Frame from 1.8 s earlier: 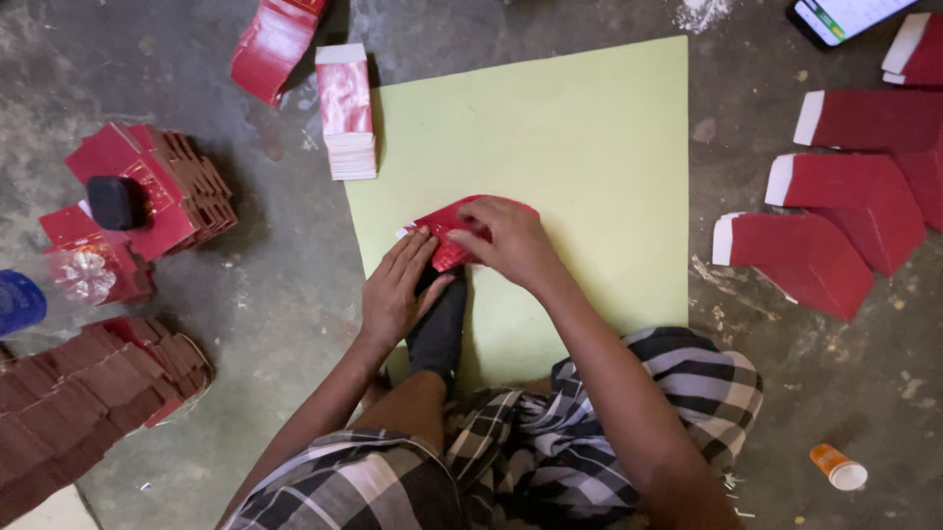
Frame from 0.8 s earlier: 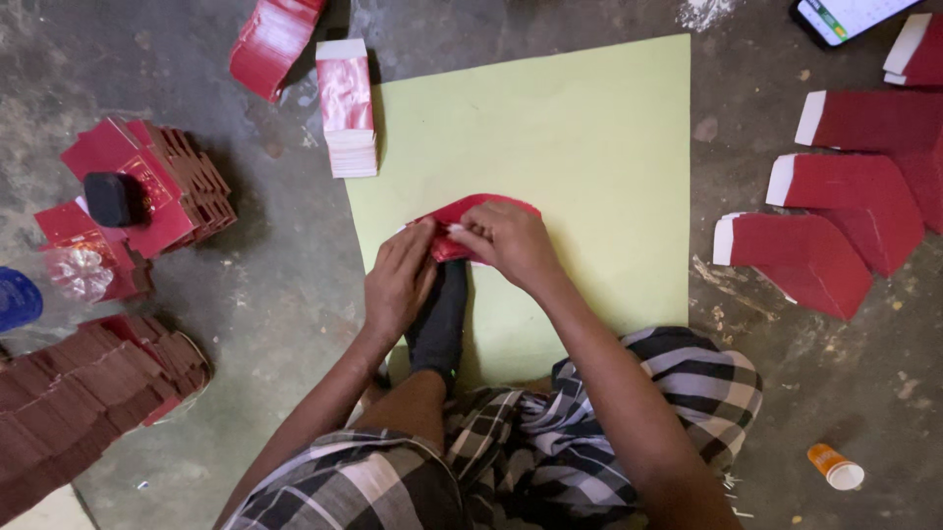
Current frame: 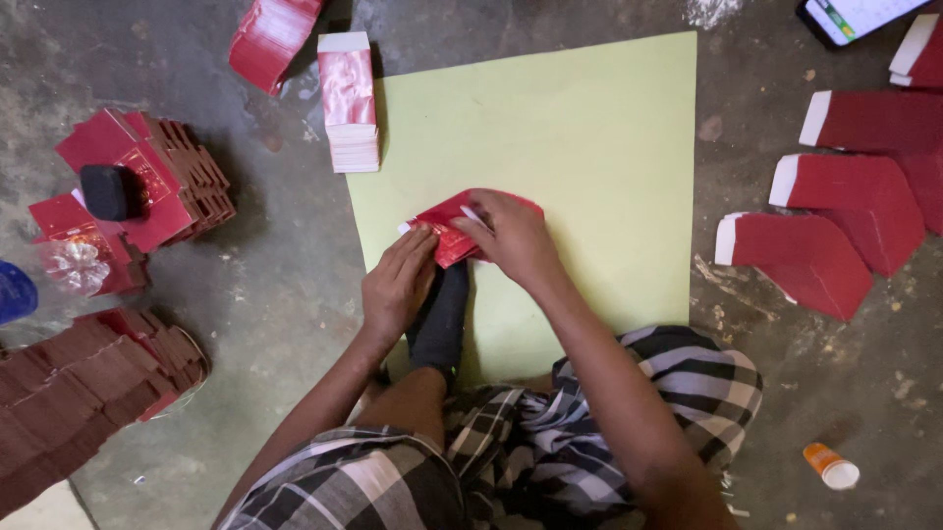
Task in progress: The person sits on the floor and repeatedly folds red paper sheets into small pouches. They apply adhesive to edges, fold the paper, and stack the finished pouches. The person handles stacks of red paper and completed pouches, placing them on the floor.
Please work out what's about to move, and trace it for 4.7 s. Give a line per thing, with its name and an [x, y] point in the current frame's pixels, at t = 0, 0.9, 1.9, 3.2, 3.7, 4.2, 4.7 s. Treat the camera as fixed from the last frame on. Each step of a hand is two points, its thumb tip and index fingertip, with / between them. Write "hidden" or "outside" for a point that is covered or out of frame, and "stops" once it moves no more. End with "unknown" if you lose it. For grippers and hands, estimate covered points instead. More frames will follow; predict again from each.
folded red paper pouch sheets: [471, 224] [476, 220] [480, 222] [488, 215] [492, 233] [497, 238] [499, 251]
stack of red paper strips with white ends: [349, 103] [349, 103] [349, 103] [349, 103] [349, 103] [349, 103] [367, 114]
left hand: [435, 259]/[435, 234] [436, 263]/[431, 230] [438, 261]/[429, 230] [471, 230]/[454, 192] [476, 240]/[460, 199] [488, 252]/[471, 207] [330, 143]/[367, 129]
right hand: [459, 223]/[474, 201] [450, 232]/[460, 207] [453, 234]/[459, 209] [485, 265]/[487, 235] [509, 246]/[547, 217] [512, 254]/[550, 271] [548, 245]/[560, 243]

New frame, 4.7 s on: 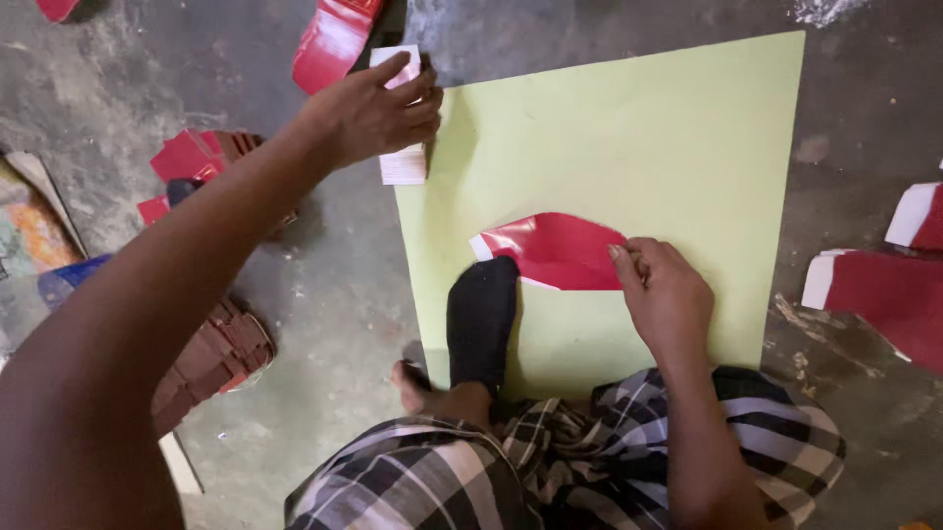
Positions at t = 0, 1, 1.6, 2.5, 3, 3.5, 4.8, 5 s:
folded red paper pouch sheets: [557, 250] [607, 281] [482, 288] stops
stack of red paper strips with white ends: [401, 118] [437, 176] [391, 291] [386, 259] [326, 234] [339, 236] [503, 299] [503, 314]
left hand: [388, 126]/[427, 112] [387, 142]/[401, 136] [470, 261]/[480, 243] [466, 246]/[466, 236] [452, 237]/[448, 212] [445, 231]/[446, 209] [520, 290]/[535, 275] [524, 293]/[538, 282]
right hand: [613, 250]/[627, 247] [589, 260]/[599, 253] [513, 271]/[512, 264] [518, 258]/[503, 255] [514, 251]/[554, 214] [481, 238]/[474, 186] [551, 286]/[554, 287] [551, 294]/[544, 290]

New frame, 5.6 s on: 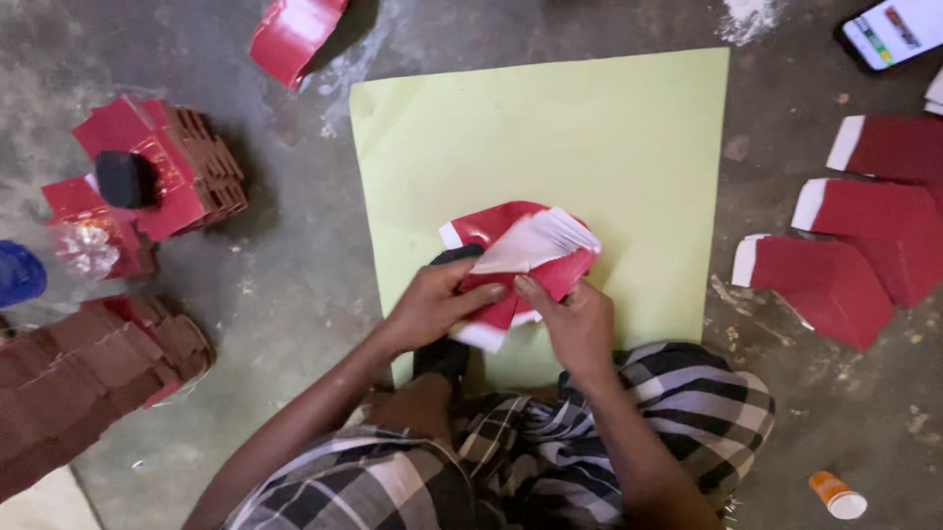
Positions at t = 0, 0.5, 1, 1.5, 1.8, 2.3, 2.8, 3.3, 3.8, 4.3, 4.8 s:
folded red paper pouch sheets: [501, 221] [501, 221] [501, 221] [501, 221] [501, 221] [501, 221] [501, 221] [501, 221] [520, 213] [509, 223] [508, 218]
stack of red paper strips with white ends: [519, 272] [515, 258] [487, 262] [504, 264] [482, 259] [431, 208] [473, 222] [477, 218] [466, 246] [472, 243] [472, 239]
left hand: [496, 289]/[509, 274] [493, 276]/[498, 263] [487, 259]/[485, 244] [482, 264]/[487, 246] [475, 257]/[476, 234] [418, 216]/[419, 189] [451, 216]/[452, 201] [444, 221]/[445, 198] [461, 286]/[462, 231] stops
right hand: [516, 287]/[516, 280] [519, 278]/[523, 271] [524, 267]/[530, 269] [535, 256]/[529, 265] [514, 272]/[519, 272] [518, 249]/[523, 239] [541, 231]/[531, 214] [532, 232]/[524, 218] [527, 216]/[525, 209] [515, 221]/[523, 204] [506, 224]/[510, 205]

